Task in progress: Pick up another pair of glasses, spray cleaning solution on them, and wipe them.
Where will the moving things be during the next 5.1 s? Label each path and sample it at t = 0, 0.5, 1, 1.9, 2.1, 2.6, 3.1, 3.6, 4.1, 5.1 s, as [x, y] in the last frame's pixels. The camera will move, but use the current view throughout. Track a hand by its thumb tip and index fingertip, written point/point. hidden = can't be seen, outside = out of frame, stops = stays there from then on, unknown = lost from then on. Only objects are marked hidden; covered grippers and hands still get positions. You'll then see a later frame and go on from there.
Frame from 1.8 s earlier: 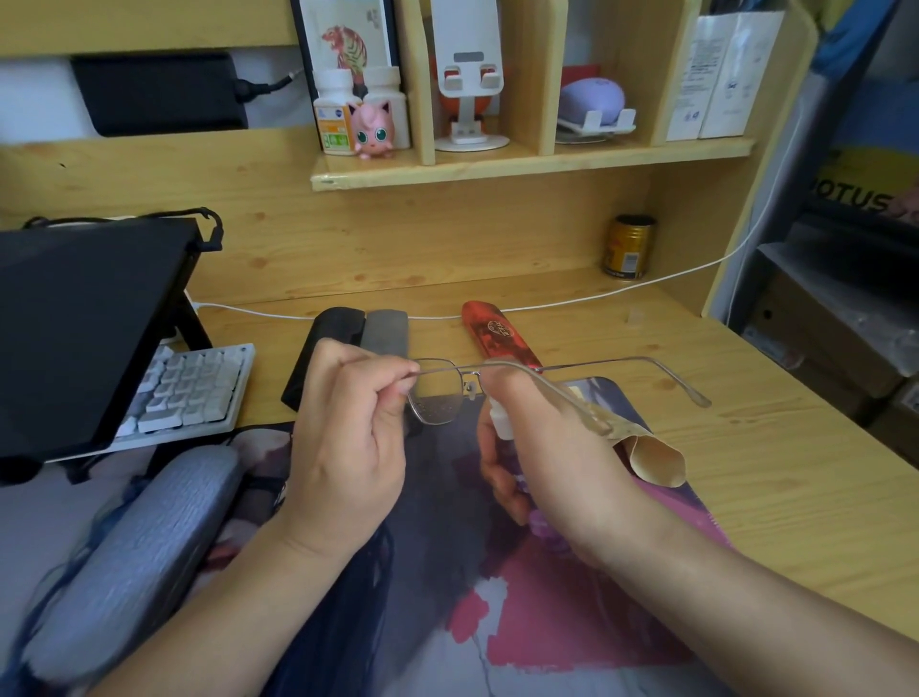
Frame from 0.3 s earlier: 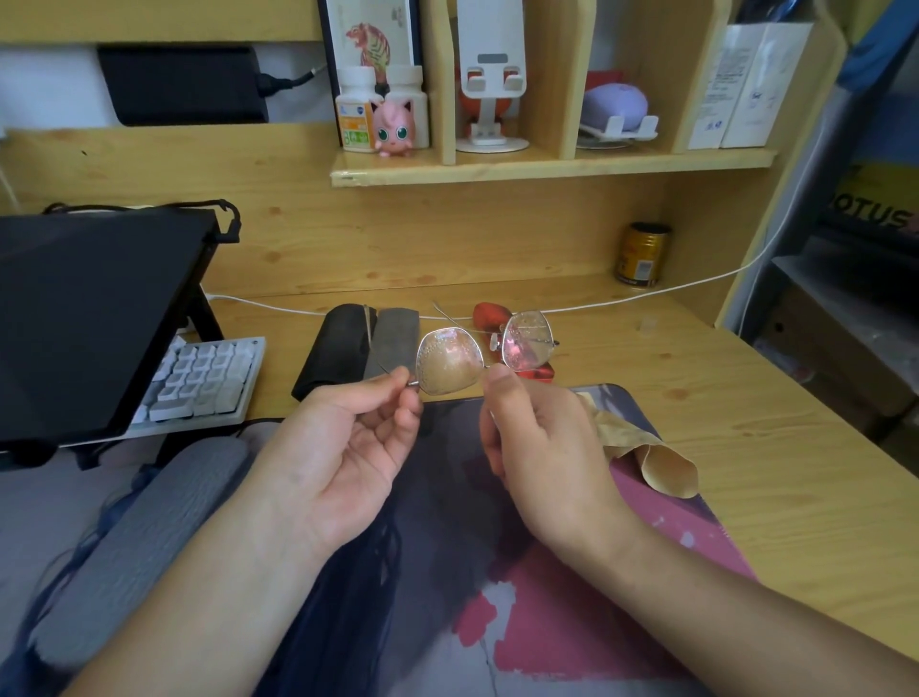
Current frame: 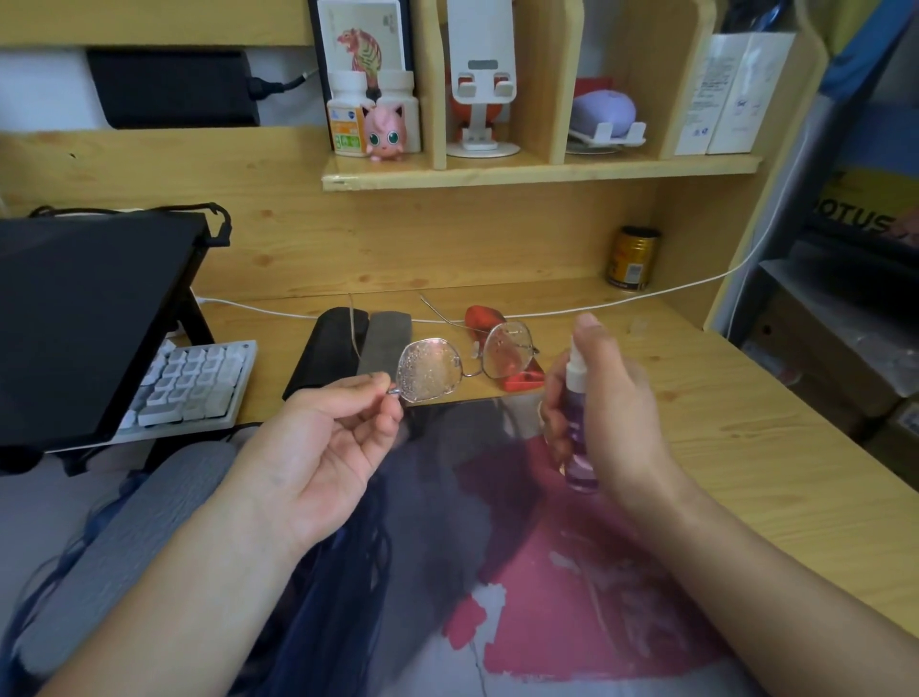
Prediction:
thin metal-framed glasses: [470, 361] [465, 362] [469, 375] [439, 403] [444, 401] [462, 417] [471, 426] [472, 429] [474, 427] [502, 533]
purple spray bottle: [577, 417] [604, 395] [731, 353] [719, 358] stops
tan cleaning cloth: [636, 457] [636, 457] [636, 457] [603, 448] [559, 370] [555, 428] [539, 390] [492, 365] [517, 379] [440, 553]
left hand: [390, 386]/[394, 376] [387, 388]/[391, 376] [389, 391]/[394, 383] [328, 340]/[339, 339] [337, 348]/[344, 340] [363, 358]/[376, 358] [370, 364]/[382, 354] [366, 361]/[379, 352] [371, 355]/[382, 357] [451, 391]/[457, 397]
right hand: [585, 311]/[548, 403] [632, 284]/[581, 373] [714, 309]/[707, 330] [571, 406]/[562, 411] [541, 316]/[538, 340] [523, 353]/[502, 376] [579, 305]/[566, 333] [513, 281]/[523, 294] [503, 269]/[520, 330] [457, 517]/[435, 496]

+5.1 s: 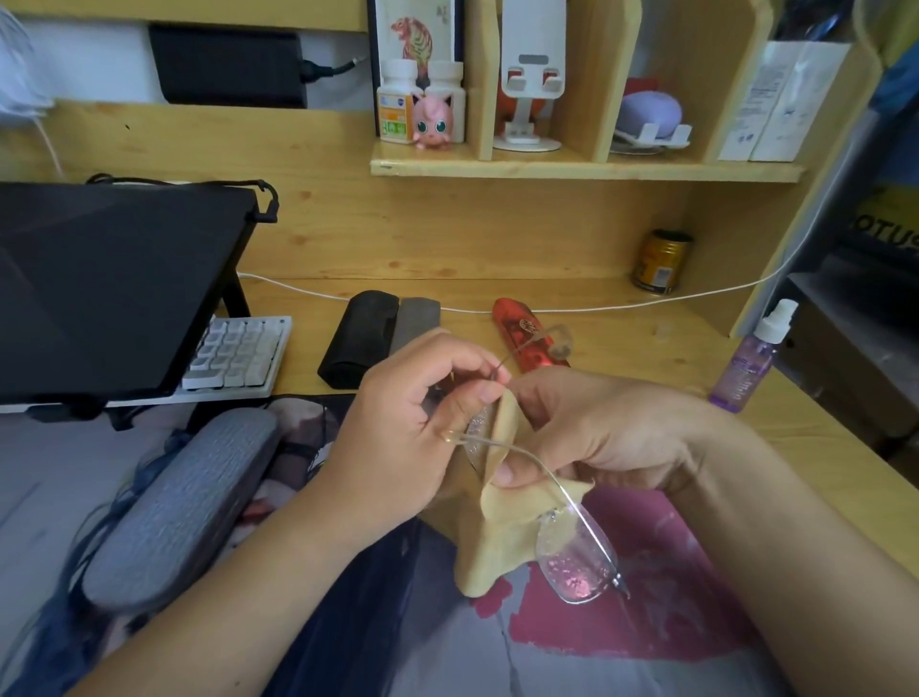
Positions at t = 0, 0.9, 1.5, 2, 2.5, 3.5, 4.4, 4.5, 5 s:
thin metal-framed glasses: [543, 506] [531, 476] [543, 469] [525, 497] [519, 506] [514, 506] [529, 526] [536, 516] [527, 443]
tan cleaning cloth: [500, 510] [477, 488] [492, 462] [500, 497] [470, 499] [515, 500] [487, 511] [484, 499] [543, 399]
left hand: [499, 370]/[506, 375] [481, 361]/[487, 362] [484, 360]/[492, 356] [492, 376]/[502, 372] [483, 377]/[494, 373] [497, 382]/[515, 384] [512, 392]/[519, 391] [501, 390]/[514, 388] [460, 343]/[469, 343]
right hand: [496, 489]/[472, 470] [473, 435]/[456, 432] [470, 402]/[461, 398] [505, 470]/[477, 457] [447, 466]/[442, 417] [508, 496]/[459, 430] [468, 490]/[447, 413] [462, 470]/[441, 392] [537, 338]/[535, 325]

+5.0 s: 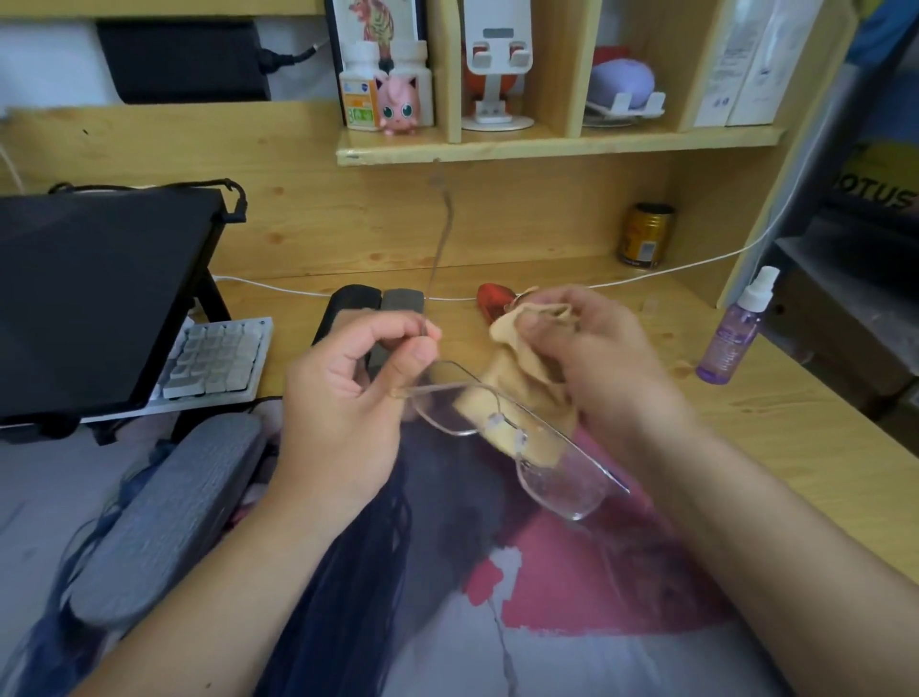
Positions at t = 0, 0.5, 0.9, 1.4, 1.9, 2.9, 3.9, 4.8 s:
thin metal-framed glasses: [507, 431] [475, 381] [452, 285] [452, 373] [451, 398] [457, 382] [452, 388] [451, 406]
tan cleaning cloth: [526, 385] [532, 360] [607, 284] [578, 398] [538, 364] [543, 417] [515, 444] [512, 516]
left hand: [434, 335]/[441, 334] [481, 283]/[487, 289] [530, 191]/[531, 208] [377, 283]/[399, 278] [344, 343]/[363, 334] [330, 348]/[359, 345] [330, 339]/[357, 332] [348, 338]/[362, 337]
right hand: [516, 324]/[512, 311] [533, 331]/[537, 318] [535, 319]/[555, 363] [554, 293]/[574, 310] [538, 311]/[554, 310] [526, 350]/[507, 325] [521, 397]/[480, 390] [466, 489]/[481, 466]

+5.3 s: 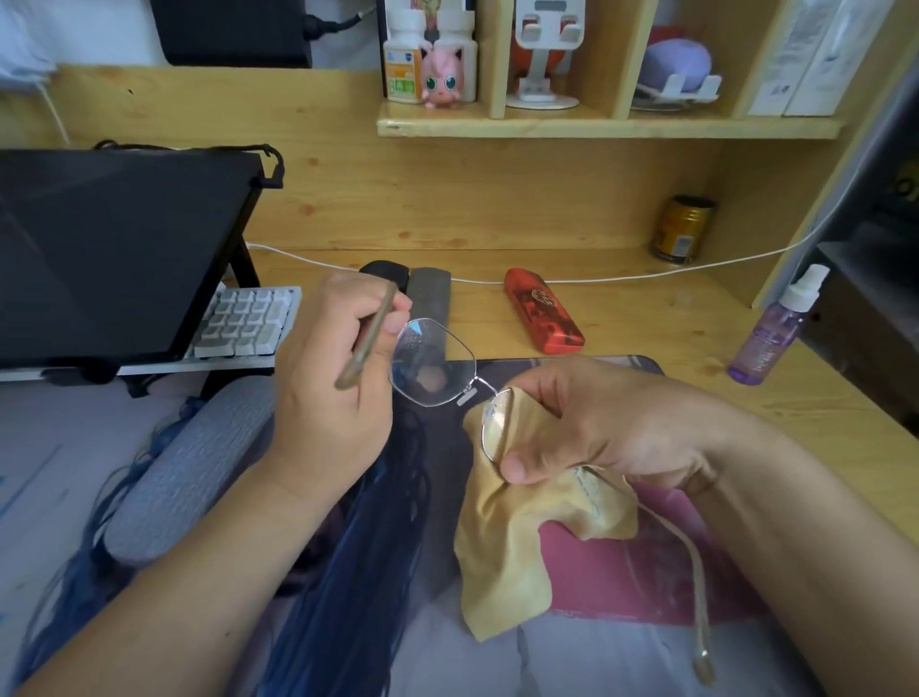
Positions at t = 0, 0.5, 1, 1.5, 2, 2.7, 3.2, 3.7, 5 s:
tan cleaning cloth: [520, 510] [505, 492] [495, 492] [503, 494] [512, 495] [491, 512] [501, 494] [510, 481] [589, 361]
left hand: [387, 301]/[401, 301] [376, 307]/[401, 300] [369, 305]/[384, 299] [375, 306]/[386, 313] [377, 303]/[393, 305] [375, 300]/[391, 307] [376, 304]/[392, 312] [364, 304]/[380, 312] [379, 307]/[403, 301]
right hand: [509, 485]/[500, 464] [491, 425]/[480, 419] [518, 408]/[484, 423] [494, 438]/[493, 447] [491, 396]/[500, 432] [481, 483]/[476, 450] [478, 446]/[474, 421] [482, 387]/[467, 408] [620, 252]/[647, 269]

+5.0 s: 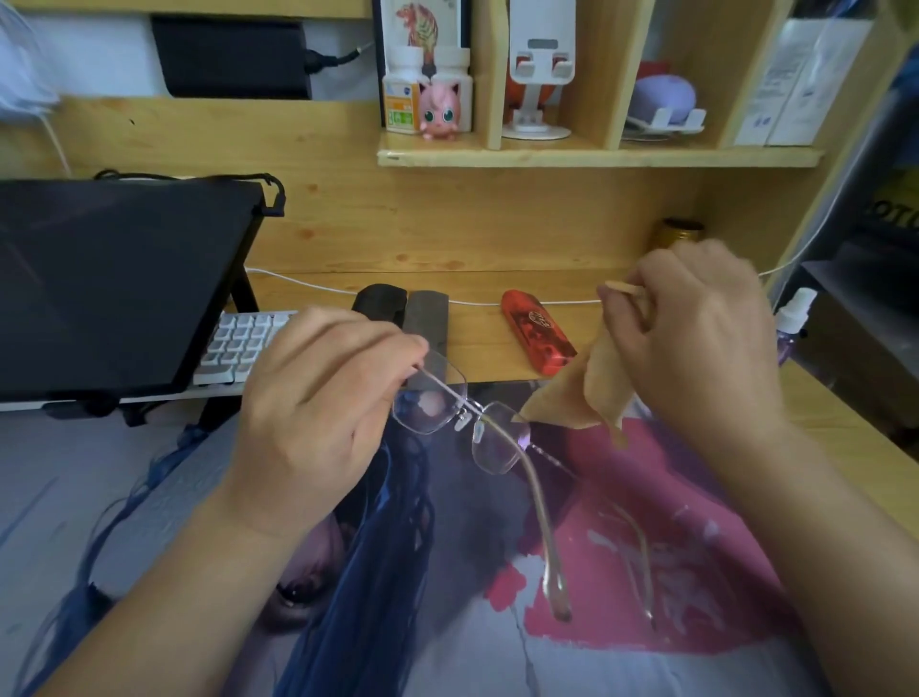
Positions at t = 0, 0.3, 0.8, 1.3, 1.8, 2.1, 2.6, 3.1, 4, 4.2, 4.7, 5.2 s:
thin metal-framed glasses: [471, 415] [470, 409] [495, 429] [492, 421] [450, 389] [460, 402] [462, 401] [487, 406] [459, 403] [475, 411] [474, 409] [465, 408]
tan cleaning cloth: [589, 385] [598, 392] [581, 415] [614, 381] [509, 413] [497, 462] [510, 499] [524, 500] [519, 503] [519, 501] [514, 495] [518, 511]
left hand: [384, 338]/[408, 332] [366, 336]/[386, 337] [404, 353]/[420, 352] [390, 348]/[412, 343] [354, 322]/[369, 325] [359, 327]/[376, 326] [360, 328]/[379, 329] [396, 343]/[418, 344] [361, 327]/[375, 329] [376, 340]/[396, 339] [376, 334]/[399, 339] [370, 330]/[389, 337]
right hand: [616, 280]/[643, 296] [635, 258]/[639, 311] [534, 303]/[592, 341] [563, 307]/[586, 292] [544, 354]/[529, 437] [489, 491]/[482, 456] [501, 480]/[477, 468] [507, 480]/[482, 462] [498, 497]/[479, 472] [485, 476]/[475, 462] [502, 431]/[515, 454] [505, 504]/[482, 480]

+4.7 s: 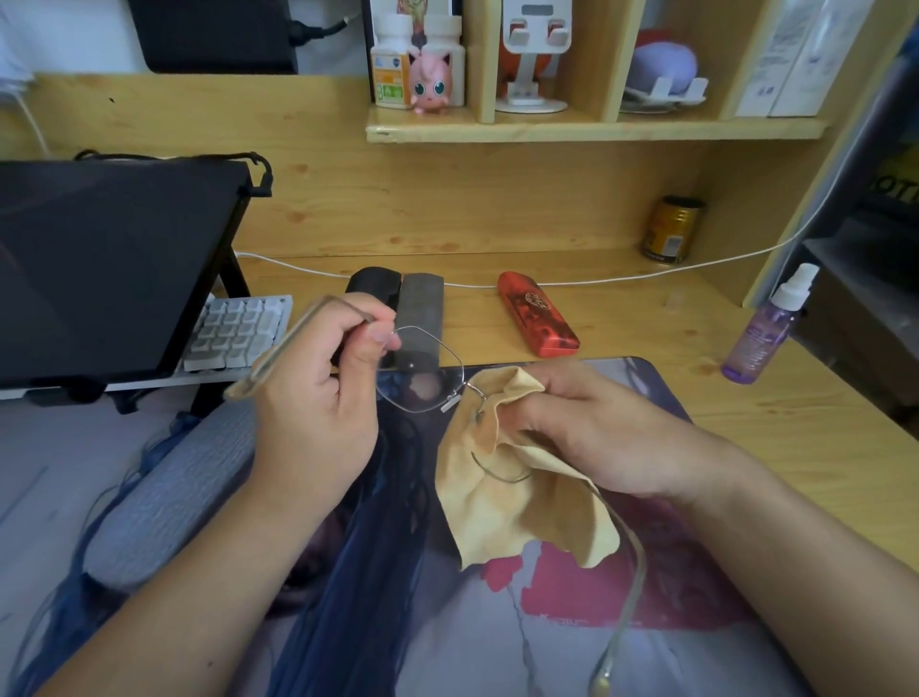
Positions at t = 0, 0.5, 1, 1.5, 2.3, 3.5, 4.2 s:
thin metal-framed glasses: [468, 391] [459, 390] [478, 389] [516, 483] [519, 510] [523, 443] [437, 339]
tan cleaning cloth: [510, 477] [514, 493] [548, 431] [482, 465] [493, 495] [509, 416] [579, 404]
left hand: [367, 315]/[390, 319] [360, 312]/[380, 318] [375, 326]/[395, 335] [462, 372]/[468, 382] [479, 380]/[481, 397] [450, 349]/[459, 355] [332, 306]/[346, 311]
right hand: [497, 413]/[511, 436] [501, 486]/[477, 462] [523, 355]/[513, 371] [493, 455]/[457, 448] [460, 461]/[453, 468] [487, 371]/[477, 371] [572, 287]/[550, 293]

